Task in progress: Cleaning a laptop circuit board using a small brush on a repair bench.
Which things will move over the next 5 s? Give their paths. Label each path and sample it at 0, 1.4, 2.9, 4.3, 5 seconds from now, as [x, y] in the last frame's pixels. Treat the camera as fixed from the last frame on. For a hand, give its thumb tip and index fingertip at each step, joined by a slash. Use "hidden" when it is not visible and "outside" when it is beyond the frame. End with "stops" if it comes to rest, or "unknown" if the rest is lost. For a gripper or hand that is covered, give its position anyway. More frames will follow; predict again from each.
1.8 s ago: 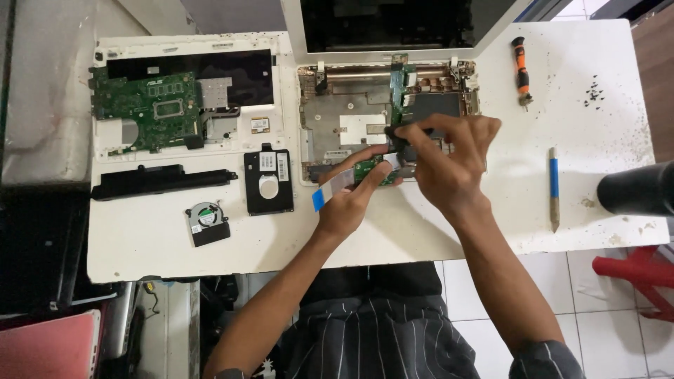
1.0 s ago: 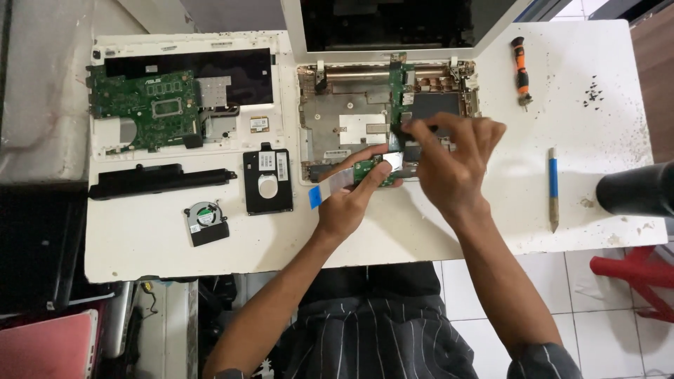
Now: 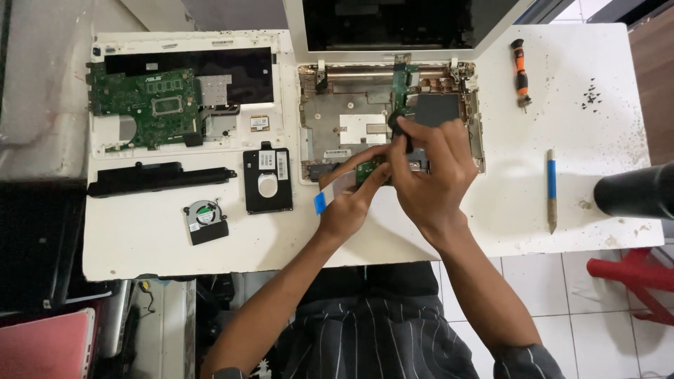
narrow green circuit board with ribbon cable: [398, 107] [400, 139] [400, 119] [386, 106] [392, 108]
small black cleaning brush pad: [396, 122] [405, 120] [409, 90] [419, 83] [419, 83]
left hand: [394, 165]/[393, 145] [396, 167]/[395, 145] [389, 140]/[389, 113] [381, 136]/[380, 110] [386, 133]/[388, 110]
right hand: [406, 132]/[399, 124] [436, 107]/[414, 123] [434, 84]/[414, 92] [450, 75]/[424, 82] [445, 73]/[422, 82]

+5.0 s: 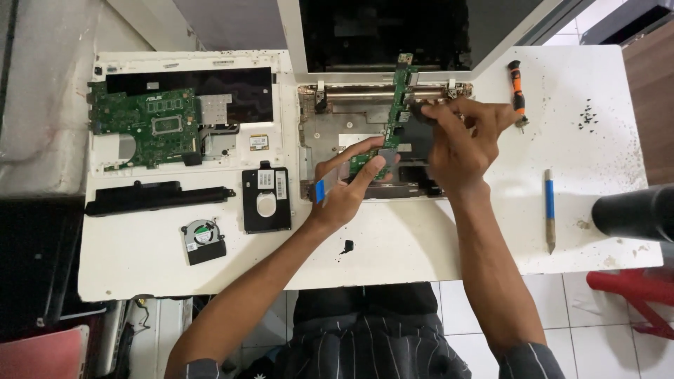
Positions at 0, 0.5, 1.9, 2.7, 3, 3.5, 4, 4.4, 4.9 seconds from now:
narrow green circuit board with ribbon cable: [391, 133] [397, 140] [392, 131] [392, 130] [398, 135] [397, 137] [395, 135] [405, 144] [407, 146]
small black cleaning brush pad: [418, 109] [398, 118] [429, 89] [431, 97] [415, 103] [417, 99] [425, 103] [423, 108] [434, 94]
left hand: [385, 158]/[387, 134] [389, 165]/[390, 136] [383, 164]/[384, 136] [383, 161]/[383, 133] [389, 165]/[391, 141] [390, 166]/[393, 140] [379, 160]/[381, 135] [388, 169]/[393, 148] [391, 174]/[397, 153]
right hand: [443, 101]/[421, 109] [421, 108]/[402, 117] [455, 81]/[439, 87] [456, 87]/[439, 93] [435, 95]/[421, 101] [442, 87]/[421, 94] [449, 92]/[429, 100] [446, 81]/[431, 108] [446, 69]/[441, 97]

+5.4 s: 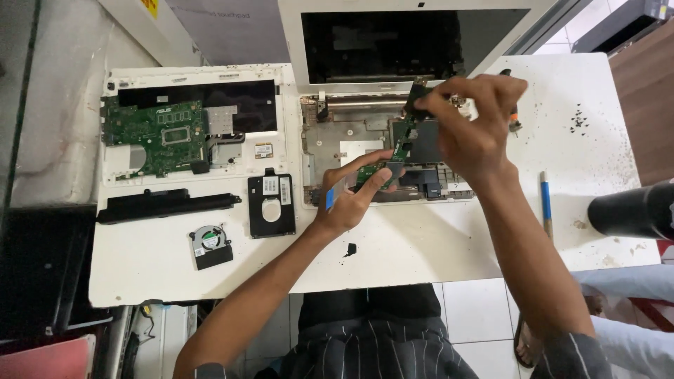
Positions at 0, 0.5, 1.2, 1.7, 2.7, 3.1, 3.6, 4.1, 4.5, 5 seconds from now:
narrow green circuit board with ribbon cable: [401, 147] [403, 147] [399, 148] [423, 144] [386, 183] [390, 188] stops
small black cleaning brush pad: [416, 101] [422, 93] [420, 106] [453, 90] [407, 122] [386, 140] [389, 138] [395, 137] [400, 131] [397, 140]
left hand: [387, 171]/[390, 150] [386, 172]/[390, 151] [394, 174]/[394, 145] [402, 206]/[402, 140] [380, 169]/[407, 183] [382, 182]/[415, 175] [383, 194]/[414, 196] [384, 187]/[410, 199] [385, 185]/[410, 201] [383, 189]/[415, 198]
right hand: [440, 91]/[423, 104] [449, 83]/[427, 90] [420, 108]/[416, 103] [452, 93]/[446, 86] [429, 112]/[413, 120] [397, 136]/[383, 148] [398, 139]/[394, 138] [411, 130]/[398, 142] [410, 119]/[404, 131] [410, 137]/[401, 147]

